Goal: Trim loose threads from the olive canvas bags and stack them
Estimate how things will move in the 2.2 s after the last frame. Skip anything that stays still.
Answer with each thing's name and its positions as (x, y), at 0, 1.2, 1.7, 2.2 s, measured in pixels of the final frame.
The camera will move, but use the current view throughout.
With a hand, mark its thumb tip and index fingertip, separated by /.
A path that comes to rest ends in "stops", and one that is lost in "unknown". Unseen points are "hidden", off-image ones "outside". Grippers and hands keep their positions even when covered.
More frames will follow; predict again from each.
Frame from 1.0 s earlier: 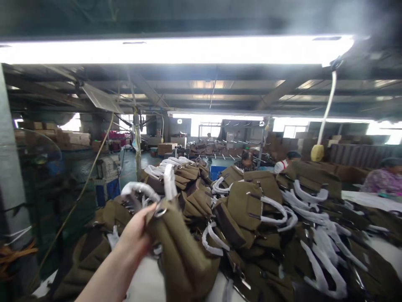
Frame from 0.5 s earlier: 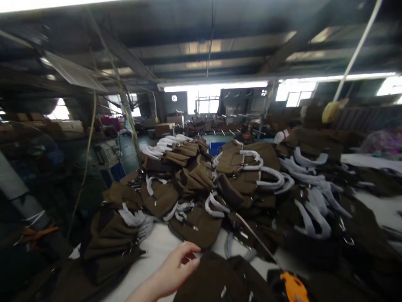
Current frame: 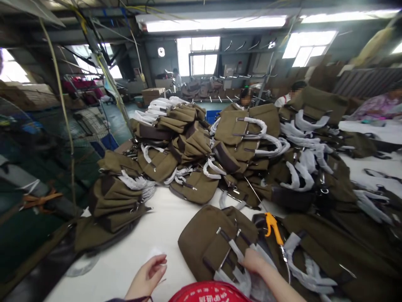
olive canvas bag: (209, 243) outside outside outside
left hand: (166, 266)/(166, 259) (177, 280)/(182, 291) (181, 238)/(183, 256) (171, 237)/(179, 251)
right hand: (242, 260)/(246, 263) (200, 265)/(188, 265) outside/(168, 293) (196, 293)/(186, 281)

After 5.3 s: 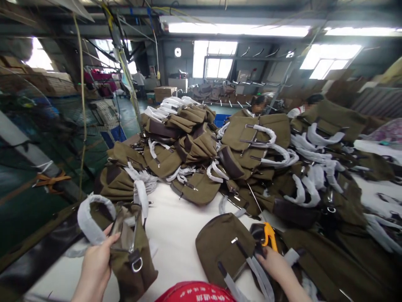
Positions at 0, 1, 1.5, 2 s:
olive canvas bag: (131, 256) (144, 248) (136, 250) (136, 250)
olive canvas bag: (226, 249) (228, 228) (180, 290) (188, 278)
left hand: (120, 232)/(116, 222) (155, 244)/(155, 228) (198, 279)/(196, 264) (178, 232)/(176, 247)

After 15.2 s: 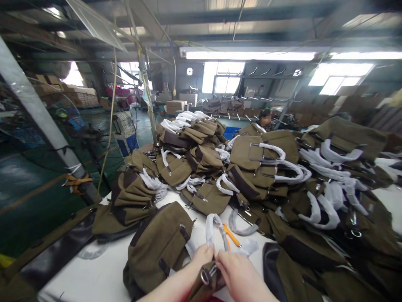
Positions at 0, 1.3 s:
olive canvas bag: (206, 284) (194, 257)
right hand: (222, 259)/(219, 267) (210, 287)/(193, 254)

